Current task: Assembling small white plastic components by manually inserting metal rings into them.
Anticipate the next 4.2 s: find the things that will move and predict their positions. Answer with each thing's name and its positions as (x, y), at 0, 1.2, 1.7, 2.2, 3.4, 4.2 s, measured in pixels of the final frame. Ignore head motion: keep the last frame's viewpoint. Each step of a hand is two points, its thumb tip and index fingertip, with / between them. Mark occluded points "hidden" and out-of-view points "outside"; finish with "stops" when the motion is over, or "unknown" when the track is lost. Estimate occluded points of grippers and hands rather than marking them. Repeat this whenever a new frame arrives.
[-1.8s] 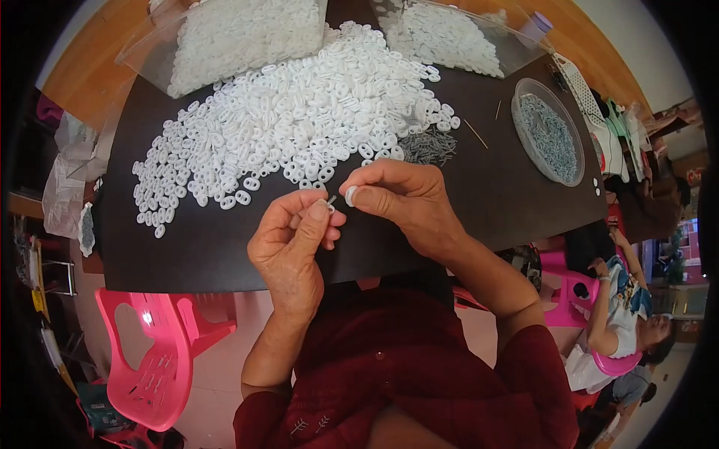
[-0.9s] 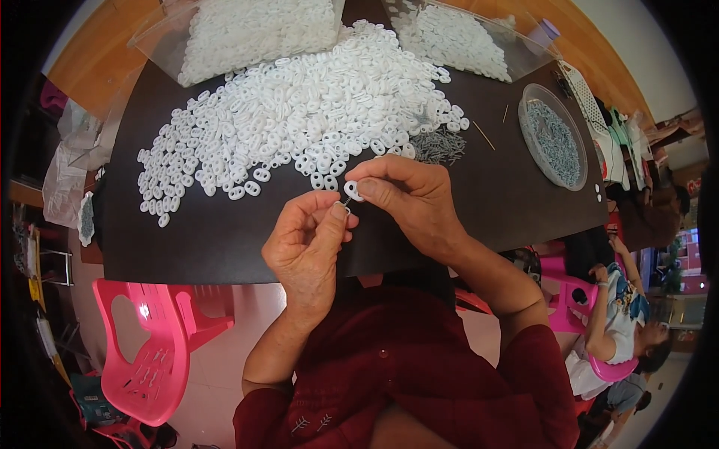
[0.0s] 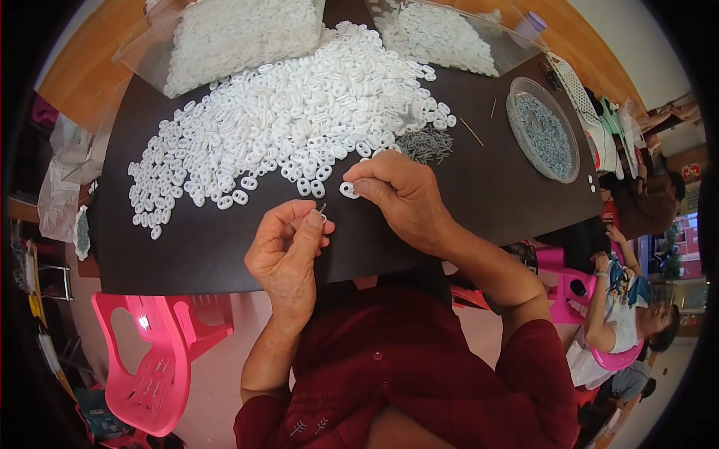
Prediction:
white oval two-hole plastic shell: hidden (366, 183) (358, 191) (344, 202) (336, 262) (359, 207)
white plastic insert with metal spring: hidden (322, 217) (331, 215) (339, 217) (315, 200) (332, 213)
right hand: (358, 186)/(353, 178) (371, 182)/(376, 180) (366, 191)/(356, 179) (353, 204)/(344, 192) (350, 266)/(340, 253) (363, 216)/(355, 203)

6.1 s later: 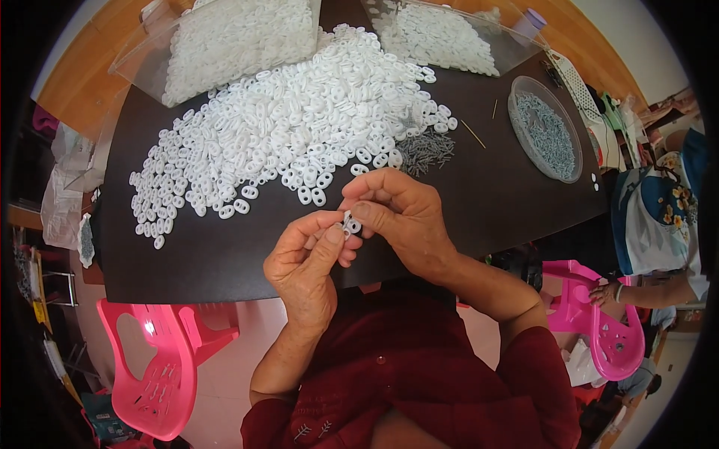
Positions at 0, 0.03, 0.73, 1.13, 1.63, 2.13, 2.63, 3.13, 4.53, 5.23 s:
white oval two-hole plastic shell: (353, 222) (351, 222) (346, 221) (352, 205) (345, 214) (336, 223) (336, 221) (337, 216) (327, 231) (326, 236)
white plastic insert with metal spring: (343, 230) (342, 230) (336, 230) (338, 233) (336, 233) (338, 233) (338, 230) (338, 228) (331, 243) (331, 249)
left hand: (335, 225)/(335, 213) (332, 225)/(333, 213) (328, 231)/(327, 215) (332, 232)/(326, 213) (336, 235)/(322, 209) (336, 234)/(322, 208) (333, 231)/(322, 205) (326, 222)/(319, 197) (317, 245)/(310, 216) (320, 248)/(310, 221)
right hand: (355, 205)/(349, 194) (355, 206)/(348, 195) (354, 224)/(339, 209) (363, 203)/(350, 191) (353, 210)/(344, 200) (348, 219)/(337, 212) (350, 218)/(339, 210) (343, 236)/(336, 206) (330, 253)/(329, 215) (337, 241)/(331, 218)

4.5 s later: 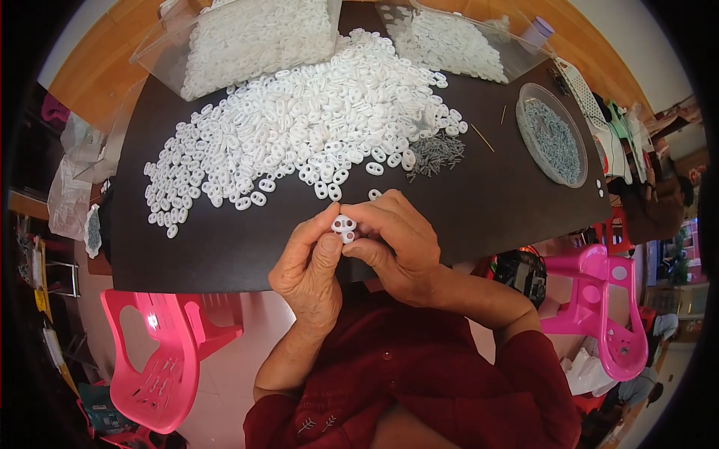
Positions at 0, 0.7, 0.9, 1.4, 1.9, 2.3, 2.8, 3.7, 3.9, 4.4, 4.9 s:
white oval two-hole plastic shell: (344, 223) (342, 229) (341, 226) (338, 221) (336, 220) (334, 222) (342, 228) (343, 231) (343, 235) (334, 243) (343, 233)
white plastic insert with metal spring: (347, 236) (347, 241) (348, 238) (344, 234) (343, 231) (341, 233) (345, 238) (346, 241) (346, 245) (336, 253) (345, 244)
left hand: (333, 237)/(327, 209) (336, 241)/(327, 214) (337, 239)/(327, 212) (335, 235)/(321, 209) (333, 231)/(317, 206) (328, 230)/(318, 205) (331, 241)/(326, 215) (325, 240)/(328, 220) (324, 247)/(330, 223) (311, 240)/(321, 226) (323, 247)/(328, 222)
right hand: (346, 245)/(347, 208) (353, 234)/(348, 211) (357, 224)/(349, 211) (356, 219)/(348, 207) (351, 220)/(350, 210) (344, 240)/(340, 213) (347, 244)/(348, 215) (343, 247)/(354, 220) (342, 250)/(353, 222) (330, 259)/(340, 228) (342, 251)/(351, 220)

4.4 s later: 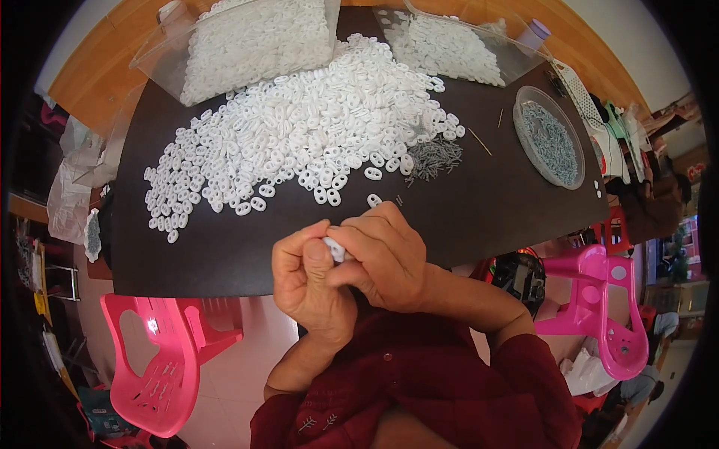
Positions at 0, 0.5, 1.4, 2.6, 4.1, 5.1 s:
white oval two-hole plastic shell: (374, 201) (374, 201) (374, 201) (374, 201) (362, 199) (361, 189)
white oval two-hole plastic shell: (335, 247) (344, 237) (360, 235) hidden hidden hidden
left hand: (312, 244)/(322, 231) (324, 251)/(329, 227) (341, 244)/(343, 220) outside (340, 219)/(331, 199) (355, 190)/(350, 182)
right hand: (331, 262)/(341, 233) (343, 255)/(352, 224) (360, 238)/(364, 220) (404, 201)/(399, 189) (372, 199)/(379, 191) (446, 163)/(445, 159)

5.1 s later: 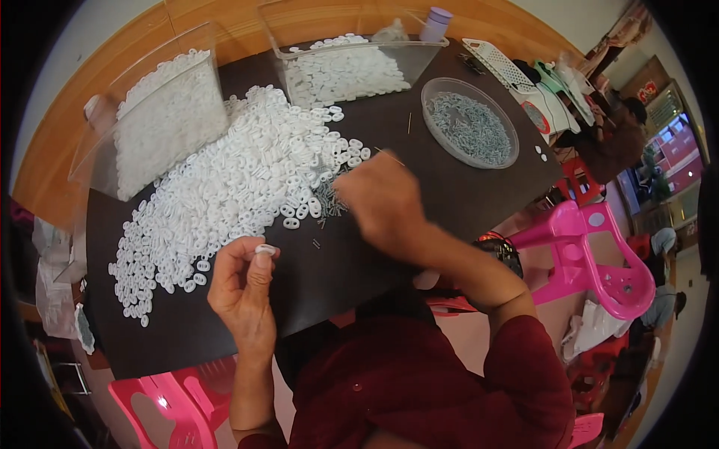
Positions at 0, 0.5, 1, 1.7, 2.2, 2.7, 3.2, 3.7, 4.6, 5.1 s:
white oval two-hole plastic shell: (265, 249) (276, 247) (267, 265) (281, 253) (275, 256) (270, 259) (275, 261) (268, 262) stops
long wooden toothpick: (394, 154) (396, 154) (395, 151) (366, 188) (293, 248) (292, 264) (288, 268) (284, 268) stops
left hand: (263, 250)/(261, 243) (269, 246)/(275, 231) (256, 266)/(268, 246) (271, 250)/(282, 237) (268, 254)/(275, 240) (263, 259)/(270, 246) (269, 261)/(271, 248) (260, 263)/(264, 250) stops
right hand: (351, 193)/(347, 190) (403, 159)/(403, 157) (405, 155)/(405, 150) (378, 196)/(379, 194) (313, 255)/(305, 245) (310, 263)/(303, 258) (304, 272)/(294, 260) (302, 274)/(297, 269) (293, 269)/(289, 264) (292, 270)/(291, 268)

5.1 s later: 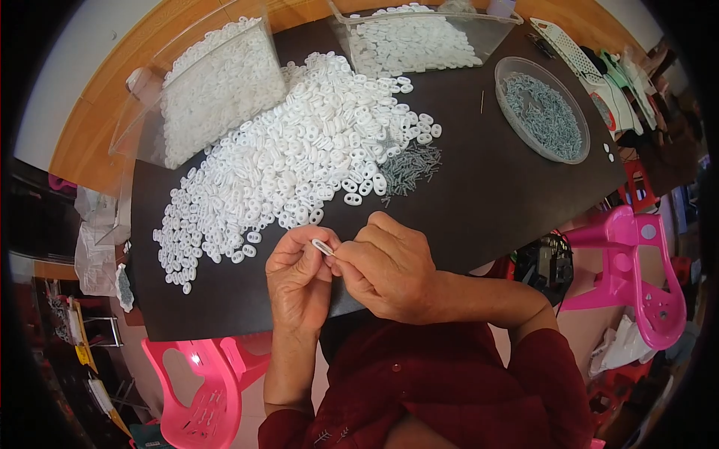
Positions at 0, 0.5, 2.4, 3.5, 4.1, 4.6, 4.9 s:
white oval two-hole plastic shell: (322, 247) (319, 248) (327, 247) (341, 232) (340, 232) (348, 225) (347, 222)
long wooden toothpick: (334, 257) (332, 258) (330, 243) (464, 119) stops
left hand: (310, 245)/(321, 234) (306, 246)/(318, 235) (318, 242)/(316, 227) (337, 232)/(330, 215) (337, 233)/(330, 221) (340, 236)/(344, 219) (352, 246)/(354, 229)
right hand: (347, 254)/(346, 253) (352, 254)/(348, 256) (355, 249)/(338, 226) (421, 170)/(420, 162) (389, 196)/(389, 196) (394, 215)/(391, 208) (394, 218)/(394, 213)

